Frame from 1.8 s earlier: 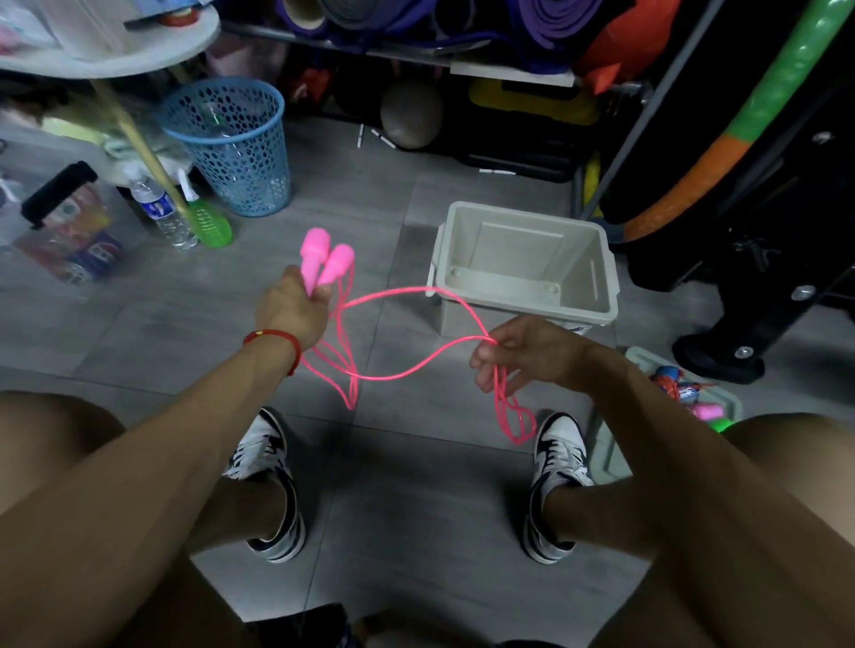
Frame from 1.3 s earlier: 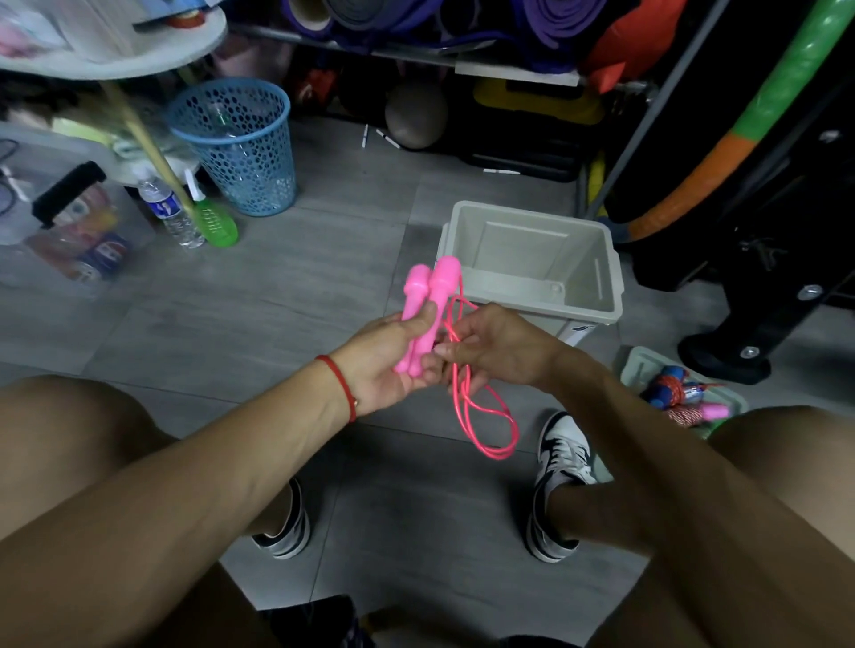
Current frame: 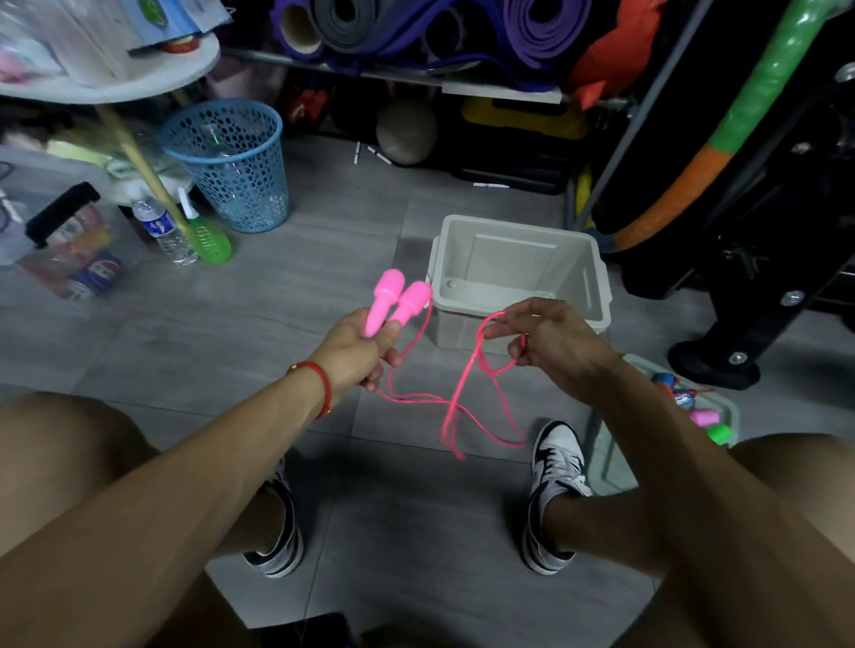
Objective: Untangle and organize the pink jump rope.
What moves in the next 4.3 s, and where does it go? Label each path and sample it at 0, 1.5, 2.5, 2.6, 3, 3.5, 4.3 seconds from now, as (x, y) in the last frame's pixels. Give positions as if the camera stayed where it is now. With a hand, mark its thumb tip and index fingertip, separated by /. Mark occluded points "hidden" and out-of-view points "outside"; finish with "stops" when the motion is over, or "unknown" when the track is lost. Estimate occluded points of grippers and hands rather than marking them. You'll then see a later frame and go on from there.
pink jump rope: (417, 334) (395, 402) (385, 430) (387, 437) (382, 457) (403, 425) (454, 434)
left hand: (396, 321)/(396, 322) (361, 286)/(353, 284) (394, 301)/(403, 299) (403, 303)/(414, 304) (365, 302)/(376, 307) (307, 330)/(293, 289) (263, 284)/(255, 287)
right hand: (508, 328)/(503, 323) (498, 302)/(517, 319) (515, 356)/(513, 328) (437, 372)/(430, 332) (428, 355)/(425, 370) (469, 283)/(470, 309) (488, 284)/(487, 302)

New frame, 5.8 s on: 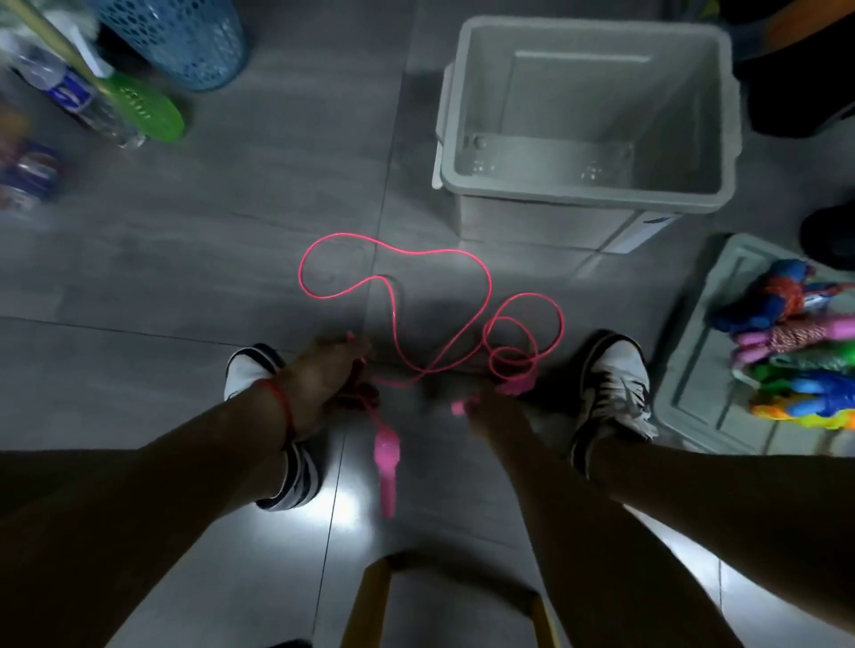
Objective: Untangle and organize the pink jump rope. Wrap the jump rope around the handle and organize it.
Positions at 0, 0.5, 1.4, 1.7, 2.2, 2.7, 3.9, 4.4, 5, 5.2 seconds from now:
pink jump rope: (427, 367) (452, 359) (414, 428) (434, 368) (391, 336) (426, 395) (347, 221) (274, 197) (479, 472) (475, 469)
left hand: (372, 340)/(382, 355) (333, 287)/(349, 299) (324, 225)/(345, 220) (315, 262)/(389, 327) (387, 360)/(425, 348) (422, 428)/(444, 411) (349, 252)/(388, 262) (277, 212)/(308, 198) (426, 474)/(431, 438) (411, 533)/(428, 482)
right hand: (473, 393)/(474, 389) (650, 381)/(660, 331) (399, 379)/(382, 421) (433, 285)/(420, 296) (386, 306)/(389, 303) (444, 291)/(424, 265) (396, 277)/(393, 346) (509, 279)/(567, 308) (471, 379)/(496, 336) (496, 356)/(493, 337)

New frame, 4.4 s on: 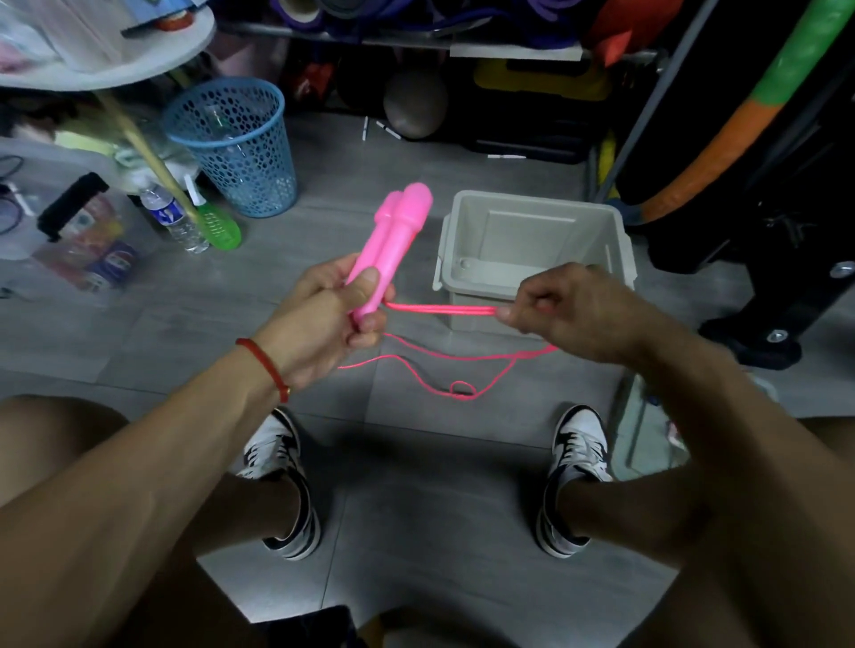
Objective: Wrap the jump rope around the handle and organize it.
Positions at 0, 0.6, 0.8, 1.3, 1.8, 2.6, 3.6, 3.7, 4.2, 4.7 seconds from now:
pink jump rope: (383, 267) (480, 421) (480, 408) (420, 305) (406, 333) (486, 425) (409, 308) (406, 316) (427, 324) (482, 311)
left hand: (380, 276)/(394, 271) (448, 429)/(449, 414) (450, 424)/(456, 409) (405, 331)/(409, 337) (380, 347)/(361, 331) (452, 429)/(443, 399) (386, 337)/(395, 316) (386, 338)/(390, 318) (401, 341)/(405, 312) (428, 348)/(456, 297)
right hand: (495, 308)/(524, 328) (477, 356)/(489, 340) (489, 350)/(486, 347) (454, 356)/(461, 382) (441, 406)/(449, 416) (478, 360)/(496, 351) (450, 374)/(446, 392) (446, 380)/(450, 404) (456, 359)/(441, 393) (478, 294)/(476, 334)

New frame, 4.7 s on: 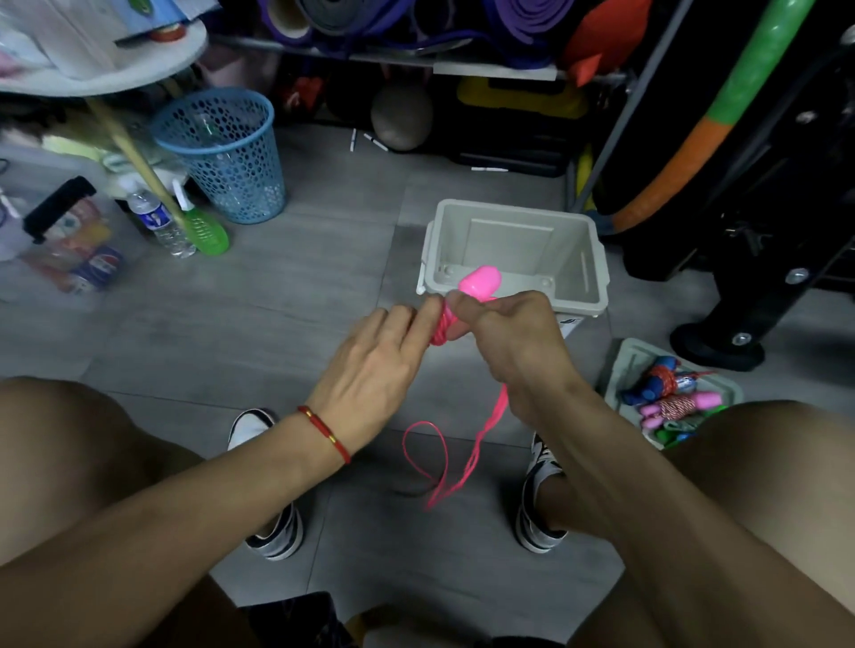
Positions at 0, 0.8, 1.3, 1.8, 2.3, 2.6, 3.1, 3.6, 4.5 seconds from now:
pink jump rope: (457, 305) (423, 307) (403, 309) (469, 404) (473, 391) (413, 307) (413, 332) (456, 396) (428, 321)
left hand: (406, 341)/(432, 292) (426, 317)/(436, 323) (397, 323)/(379, 320) (468, 423)/(445, 392) (464, 418)/(449, 358) (408, 325)/(410, 322) (417, 340)/(399, 337) (467, 406)/(440, 385) (427, 336)/(420, 333)
right hand: (452, 289)/(451, 326) (438, 312)/(430, 332) (440, 345)/(449, 365) (445, 359)/(458, 346) (474, 367)/(475, 356) (449, 355)/(438, 373) (434, 378)/(444, 386) (450, 369)/(458, 358) (455, 355)/(441, 352)

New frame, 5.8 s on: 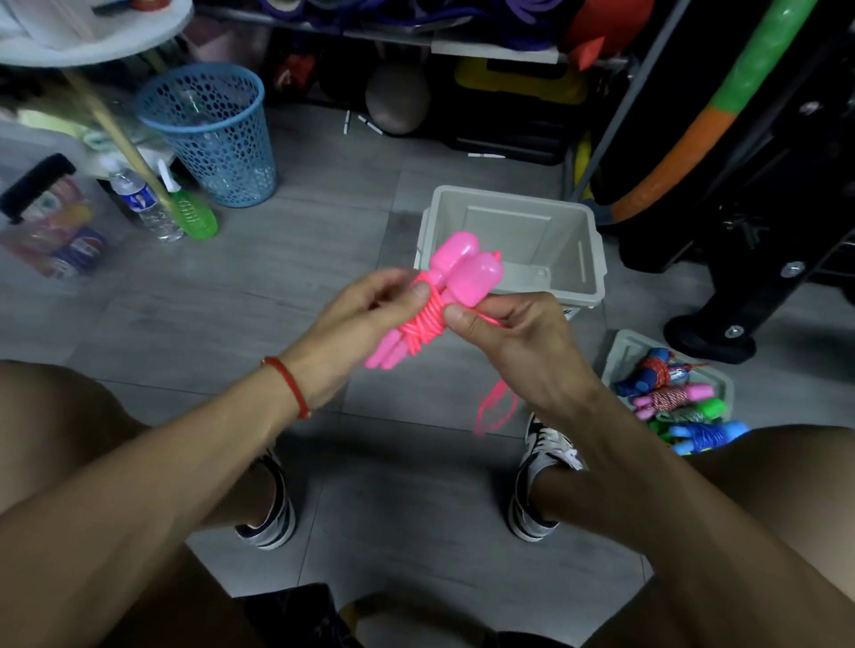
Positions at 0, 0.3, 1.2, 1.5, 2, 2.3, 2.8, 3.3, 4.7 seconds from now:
pink jump rope: (434, 303) (431, 285) (435, 294) (428, 279) (432, 283) (462, 276) (428, 275) (426, 271) (446, 274)
left hand: (424, 285)/(428, 285) (433, 298)/(433, 308) (425, 286)/(425, 277) (428, 302)/(425, 304) (424, 311)/(404, 282) (451, 325)/(443, 269) (430, 298)/(427, 290) (421, 300)/(417, 260) (423, 316)/(405, 261)
right hand: (448, 311)/(440, 317) (440, 301)/(442, 324) (448, 275)/(450, 327) (444, 282)/(459, 335) (437, 301)/(447, 350) (448, 273)/(443, 308) (442, 288)/(436, 323) (447, 305)/(431, 330) (420, 289)/(444, 341)

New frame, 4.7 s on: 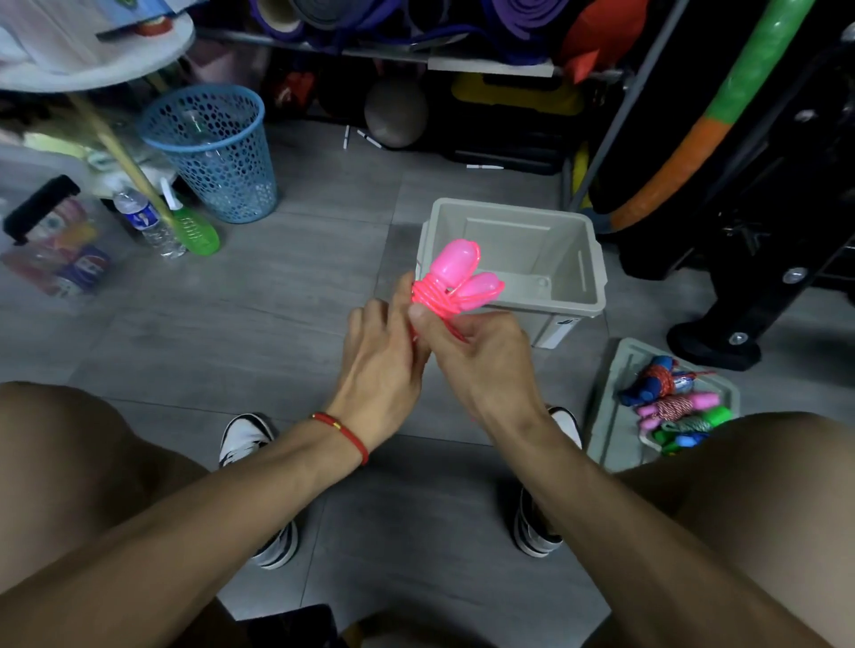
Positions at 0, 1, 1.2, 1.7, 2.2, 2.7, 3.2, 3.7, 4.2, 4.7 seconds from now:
pink jump rope: (444, 291) (444, 297) (436, 296) (442, 289) (452, 294) (440, 290) (434, 304) (426, 299) (433, 301) (420, 306)
left hand: (422, 333)/(403, 278) (433, 331)/(439, 321) (435, 332)/(425, 305) (428, 317)/(437, 307) (429, 323)/(420, 268) (424, 320)/(429, 297) (424, 335)/(416, 308) (422, 332)/(402, 307) (441, 347)/(422, 301) (423, 337)/(426, 291)
right hand: (418, 307)/(444, 358) (452, 317)/(443, 348) (435, 315)/(442, 358) (442, 301)/(430, 323) (440, 315)/(432, 343) (440, 305)/(430, 339) (437, 326)/(445, 356) (432, 324)/(430, 325) (427, 327)/(435, 319) (433, 313)/(433, 276)

